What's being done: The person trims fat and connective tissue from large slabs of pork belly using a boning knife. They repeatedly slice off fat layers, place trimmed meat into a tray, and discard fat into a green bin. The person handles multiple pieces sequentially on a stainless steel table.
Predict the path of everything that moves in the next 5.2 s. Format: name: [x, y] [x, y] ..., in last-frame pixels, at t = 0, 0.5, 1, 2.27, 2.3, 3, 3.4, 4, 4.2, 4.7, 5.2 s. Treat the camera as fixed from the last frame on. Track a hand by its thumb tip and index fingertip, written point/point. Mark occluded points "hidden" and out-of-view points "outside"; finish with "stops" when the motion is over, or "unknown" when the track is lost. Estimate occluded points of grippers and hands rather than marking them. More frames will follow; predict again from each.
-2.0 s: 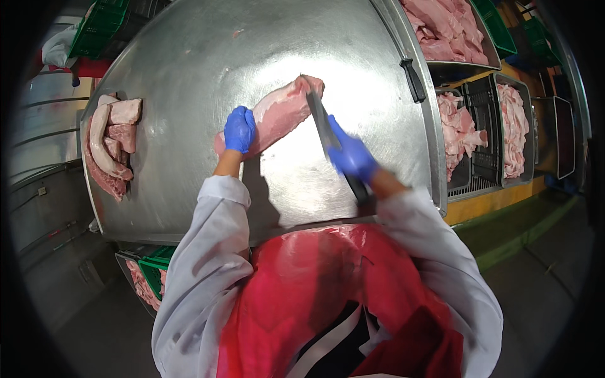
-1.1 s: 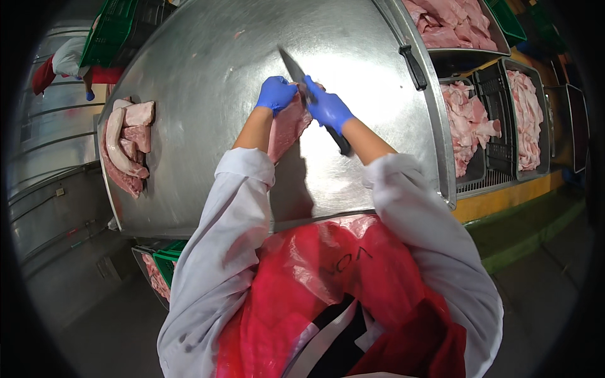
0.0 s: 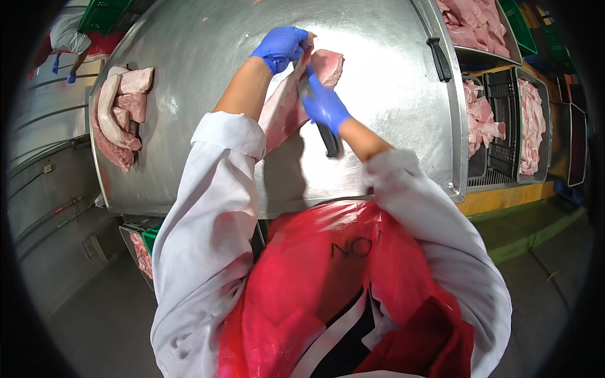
large black-handled knife: [317, 112] [311, 146] [296, 124] [270, 169] [274, 176] [313, 98] [318, 115] [336, 156] [384, 164] [445, 148] [459, 161]
lean pink pork loin piece: [293, 102] [293, 104] [282, 108] [278, 111] [278, 111] [278, 111] [303, 96] [324, 69] [324, 69] [324, 69] [308, 78]
short cut portion of pork loin: hidden hidden hidden hidden hidden hidden hidden [220, 105] [230, 139] hidden hidden
thin strip of pork trimming: [302, 59] [287, 70] [279, 74] [173, 159] [164, 180] [190, 291] stops
left hand: [308, 37]/[314, 37] [289, 33]/[299, 32] [279, 36]/[286, 40] [103, 174]/[107, 175] [94, 197]/[95, 194] [172, 261]/[160, 262] [280, 133]/[270, 114] [231, 122]/[217, 112] [234, 152]/[221, 144] outside [314, 106]/[290, 87]
right hand: [310, 106]/[312, 76] [307, 145]/[307, 114] [289, 121]/[290, 93] [272, 177]/[265, 146] [273, 180]/[265, 150] [318, 108]/[310, 77] [328, 127]/[312, 99] [351, 168]/[345, 138] [386, 183]/[392, 154] [442, 172]/[456, 143] [456, 182]/[470, 158]

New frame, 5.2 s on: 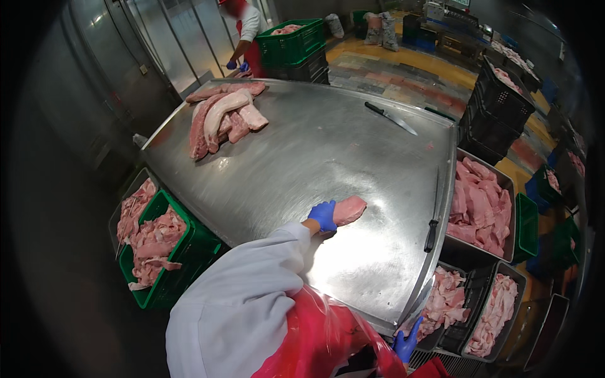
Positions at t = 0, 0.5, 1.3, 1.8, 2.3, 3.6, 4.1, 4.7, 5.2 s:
large black-handled knife: [412, 317] [413, 296] [398, 301] [394, 286] hidden [344, 248] [341, 245] [372, 296] [394, 307]
lean pink pork loin piece: [345, 212] [438, 198] hidden hidden hidden hidden hidden hidden hidden
long fat-covered pork loin: [218, 110] [218, 110] [218, 110] [218, 110] [218, 110] [218, 114] [225, 122] [312, 191] [324, 226]
left hand: [337, 227]/[333, 207] [414, 180]/[407, 161] [292, 179]/[292, 168] [352, 56]/[341, 37] [368, 81]/[363, 70] [224, 133]/[208, 122] [229, 146]/[217, 139] [300, 216]/[303, 190] [343, 188]/[341, 184]
right hand: [402, 332]/[422, 317] [404, 311]/[422, 295] [387, 317]/[409, 301] [389, 303]/[405, 284] [382, 305]/[396, 284] [335, 264]/[356, 244] [331, 262]/[351, 244] [358, 309]/[384, 297] [383, 318]/[407, 306]

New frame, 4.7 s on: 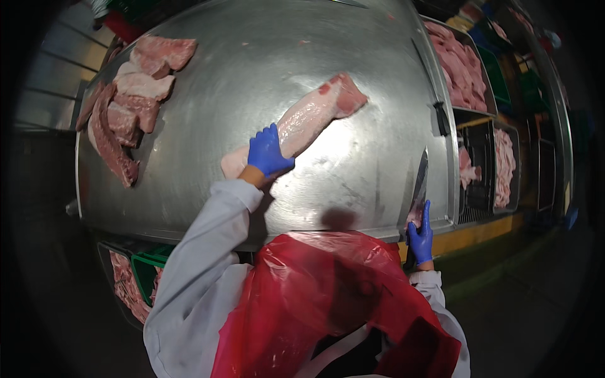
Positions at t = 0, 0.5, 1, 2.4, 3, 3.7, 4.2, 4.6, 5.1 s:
large black-handled knife: [417, 206] [438, 205] [440, 197] [407, 165] [323, 84] [314, 81] [317, 124] [318, 146] [324, 159]
long fat-covered pork loin: [295, 128] [315, 156] [321, 139] [249, 151] [282, 133] [286, 134] [287, 135] [287, 135] [291, 146]
left hand: [292, 161]/[274, 129] [322, 101]/[311, 96] [344, 99]/[317, 75] [252, 119]/[249, 111] [290, 102]/[284, 77] [292, 104]/[288, 79] unknown
right hand: [411, 225]/[428, 202] [433, 220]/[448, 199] [438, 213]/[450, 192] [406, 177]/[417, 153] [321, 87]/[326, 67] [313, 83]/[312, 63] [310, 111]/[312, 86] [313, 135]/[315, 106] [318, 151]/[316, 122]

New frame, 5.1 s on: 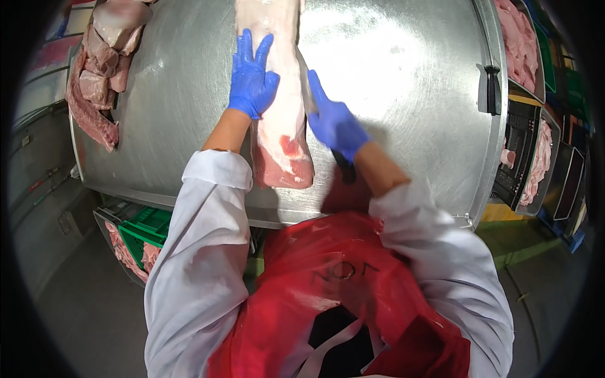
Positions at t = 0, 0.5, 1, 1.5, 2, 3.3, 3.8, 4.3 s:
large black-handled knife: [321, 115] [311, 197] [456, 227] [477, 177] [375, 43] [312, 156] [337, 185] [310, 187]
long fat-covered pork loin: [279, 94] [272, 80] [286, 64] [309, 99] [301, 100] [317, 92] [317, 101] [313, 100]
ragged flap of pork trimming: hidden hidden hidden hidden outside [233, 131] [246, 176] [249, 208]
left hand: [274, 72]/[269, 36] [278, 59]/[273, 26] [282, 80]/[294, 47] [356, 69]/[348, 33] [327, 12]/[323, 12] [247, 144]/[245, 130] [225, 177]/[217, 164] [209, 203]/[197, 197]
right hand: [314, 103]/[312, 63] [314, 202]/[318, 165] [445, 245]/[472, 213] [470, 196]/[490, 164] [372, 47]/[379, 12] [310, 154]/[289, 119] [338, 184]/[304, 163] [309, 196]/[274, 181]

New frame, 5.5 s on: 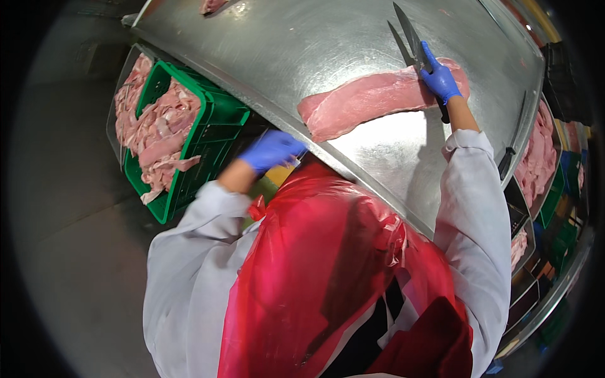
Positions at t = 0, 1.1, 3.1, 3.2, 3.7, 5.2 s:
large black-handled knife: [423, 62] [454, 165] [449, 176] [445, 177] [456, 175] [472, 187]
long fat-covered pork loin: [380, 96] [431, 125] [425, 131] [425, 129] [382, 74] [388, 95]
left hand: [292, 138]/[291, 140] [408, 62]/[399, 61] [134, 114]/[129, 115] [135, 120]/[129, 122] [386, 102]/[375, 63] [413, 116]/[421, 99]
right hand: [424, 70]/[426, 43] [445, 170]/[473, 158] [431, 185]/[457, 173] [427, 181]/[454, 170] [438, 182]/[463, 170] [478, 245]/[500, 226]

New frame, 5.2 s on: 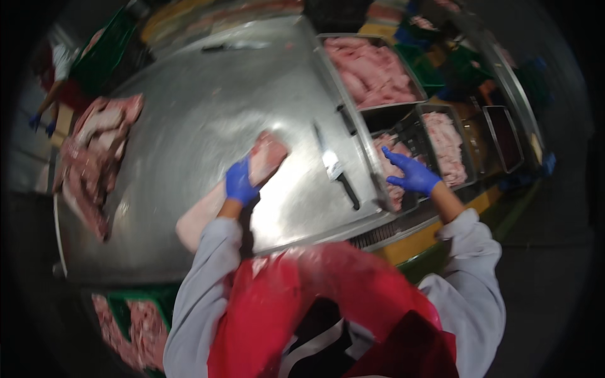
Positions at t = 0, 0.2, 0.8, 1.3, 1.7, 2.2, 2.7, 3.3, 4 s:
large black-handled knife: [335, 168] [335, 168] [340, 166] [281, 156] [273, 162] [281, 185] [285, 190] [245, 199] [221, 222]
long fat-covered pork loin: [232, 189] [234, 190] [230, 186] [225, 181] [227, 180] [233, 177] [232, 179] [238, 171] [234, 181]
long narrow strip of pork trimming: hidden hidden hidden hidden hidden [248, 155] [235, 163] [223, 157] [191, 176]
left hand: [261, 179]/[252, 163] [258, 182]/[250, 155] [264, 175]/[261, 171] [255, 164]/[251, 166] [253, 161]/[250, 163] [243, 156]/[241, 159] [229, 153]/[229, 156] [218, 141]/[219, 142] [164, 150]/[167, 153]
right hand: [388, 181]/[385, 151] [345, 198]/[354, 170] [338, 186]/[341, 174] [278, 168]/[278, 148] [271, 173]/[268, 149] [272, 186]/[264, 162] [288, 198]/[273, 182] [236, 194]/[230, 170] [217, 224]/[208, 198]

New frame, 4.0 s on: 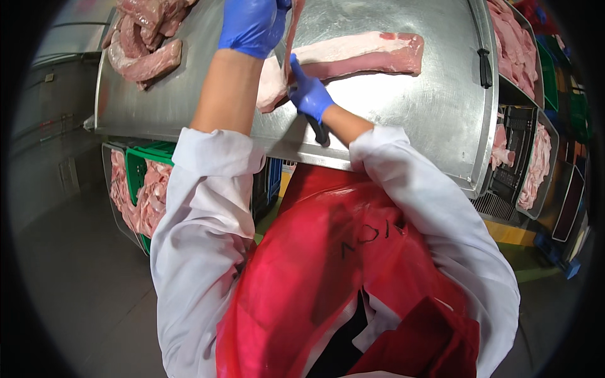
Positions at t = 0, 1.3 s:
large black-handled knife: [304, 99] [328, 20]
long fat-covered pork loin: [336, 60] [323, 60]
right hand: [295, 99]/[296, 66] [334, 29]/outside

